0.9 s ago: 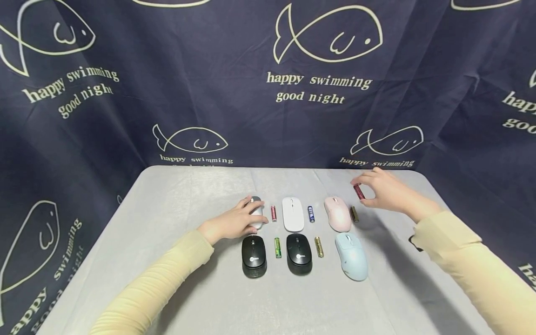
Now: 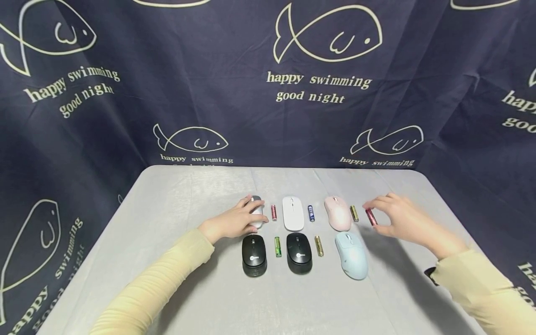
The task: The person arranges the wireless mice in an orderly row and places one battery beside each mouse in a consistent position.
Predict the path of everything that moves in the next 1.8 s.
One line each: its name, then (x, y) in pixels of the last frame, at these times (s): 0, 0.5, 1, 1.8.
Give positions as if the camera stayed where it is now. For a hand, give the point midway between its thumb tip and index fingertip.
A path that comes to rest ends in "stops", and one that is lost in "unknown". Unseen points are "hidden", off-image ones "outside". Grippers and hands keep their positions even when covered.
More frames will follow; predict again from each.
dark red battery: (371, 217) (371, 230) (368, 242) (369, 248)
right hand: (374, 217) (374, 232) (372, 244) (372, 249)

